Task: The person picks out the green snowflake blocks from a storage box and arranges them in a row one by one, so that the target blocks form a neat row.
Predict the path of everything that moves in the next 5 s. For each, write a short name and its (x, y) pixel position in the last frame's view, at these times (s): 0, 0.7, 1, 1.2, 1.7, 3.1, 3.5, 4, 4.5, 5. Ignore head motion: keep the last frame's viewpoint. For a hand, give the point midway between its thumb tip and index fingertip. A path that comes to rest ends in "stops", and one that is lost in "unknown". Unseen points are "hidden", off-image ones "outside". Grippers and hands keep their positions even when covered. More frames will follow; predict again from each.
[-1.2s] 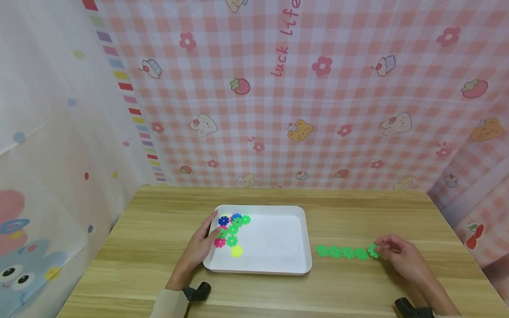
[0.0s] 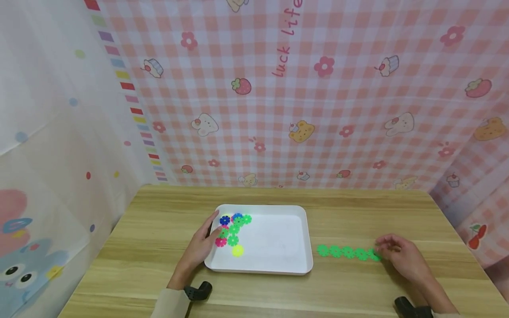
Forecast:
green snowflake block: (239, 222) (239, 222) (239, 222) (239, 222) (239, 222) (239, 222) (240, 225) (244, 226) (256, 222) (272, 219)
right hand: (368, 241) (321, 215) (298, 211) (284, 211) (258, 213) (238, 219) (239, 220) (245, 220) (255, 217) (271, 215)

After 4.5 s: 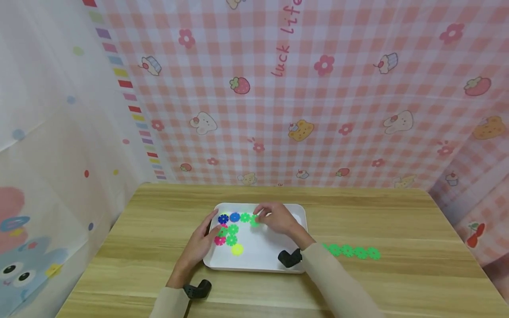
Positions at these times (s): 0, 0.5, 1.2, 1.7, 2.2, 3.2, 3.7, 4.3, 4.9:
green snowflake block: (255, 221) (271, 217) (323, 221) (363, 230) (385, 247) (386, 252) stops
right hand: (254, 215) (270, 213) (320, 215) (359, 222) (379, 238) (380, 243) (380, 240) (337, 218) (284, 210)

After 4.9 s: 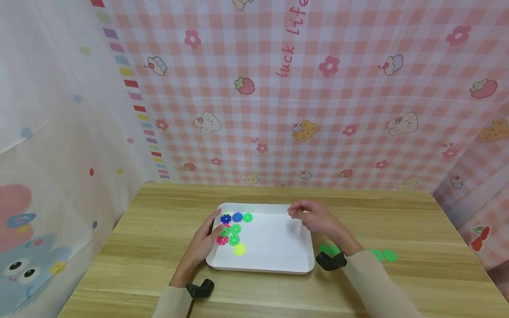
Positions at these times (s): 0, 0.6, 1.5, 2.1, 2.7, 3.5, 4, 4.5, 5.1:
green snowflake block: (247, 217) (247, 217) (248, 218) (250, 226) (252, 227) (260, 223) (277, 219) (297, 219) (333, 224)
right hand: (287, 211) (258, 214) (247, 218) (249, 224) (250, 223) (259, 217) (276, 214) (295, 216) (330, 218)

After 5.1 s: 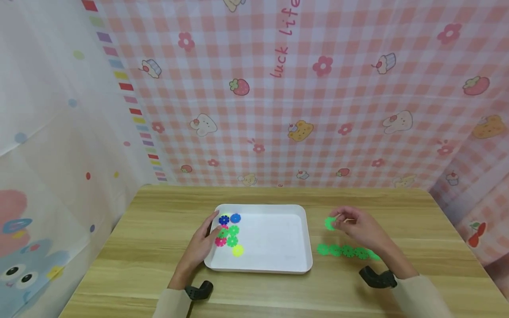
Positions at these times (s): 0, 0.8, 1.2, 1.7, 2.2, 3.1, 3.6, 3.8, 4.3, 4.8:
green snowflake block: (330, 223) (381, 232) (397, 244) (399, 250) stops
right hand: (327, 217) (374, 225) (390, 235) (392, 241) (393, 243) (394, 241) (361, 220) (343, 215) (305, 211) (267, 217)

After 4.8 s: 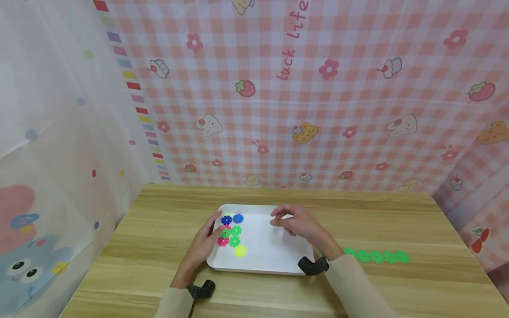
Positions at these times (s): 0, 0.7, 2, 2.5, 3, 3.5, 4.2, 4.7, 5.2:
green snowflake block: (236, 231) (236, 231) (236, 231) (238, 232) (241, 227) (245, 223) (261, 215) (277, 213) (295, 214)
right hand: (270, 217) (237, 229) (237, 228) (238, 229) (241, 225) (243, 220) (257, 213) (274, 210) (291, 210)

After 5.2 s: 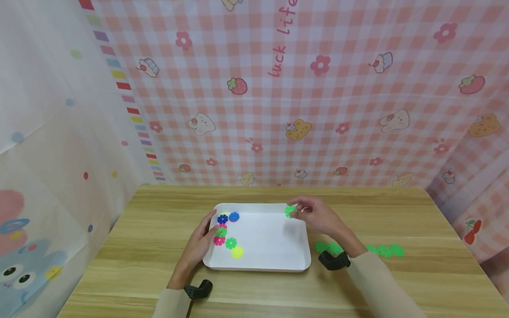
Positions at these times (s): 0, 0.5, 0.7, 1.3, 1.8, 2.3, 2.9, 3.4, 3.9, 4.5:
green snowflake block: (290, 211) (315, 211) (324, 211) (368, 222) (399, 236) (410, 246) (410, 249) (410, 250) (410, 251) hidden
right hand: (286, 208) (310, 208) (318, 208) (361, 216) (388, 229) (401, 237) (401, 239) (401, 240) (396, 233) (355, 216)

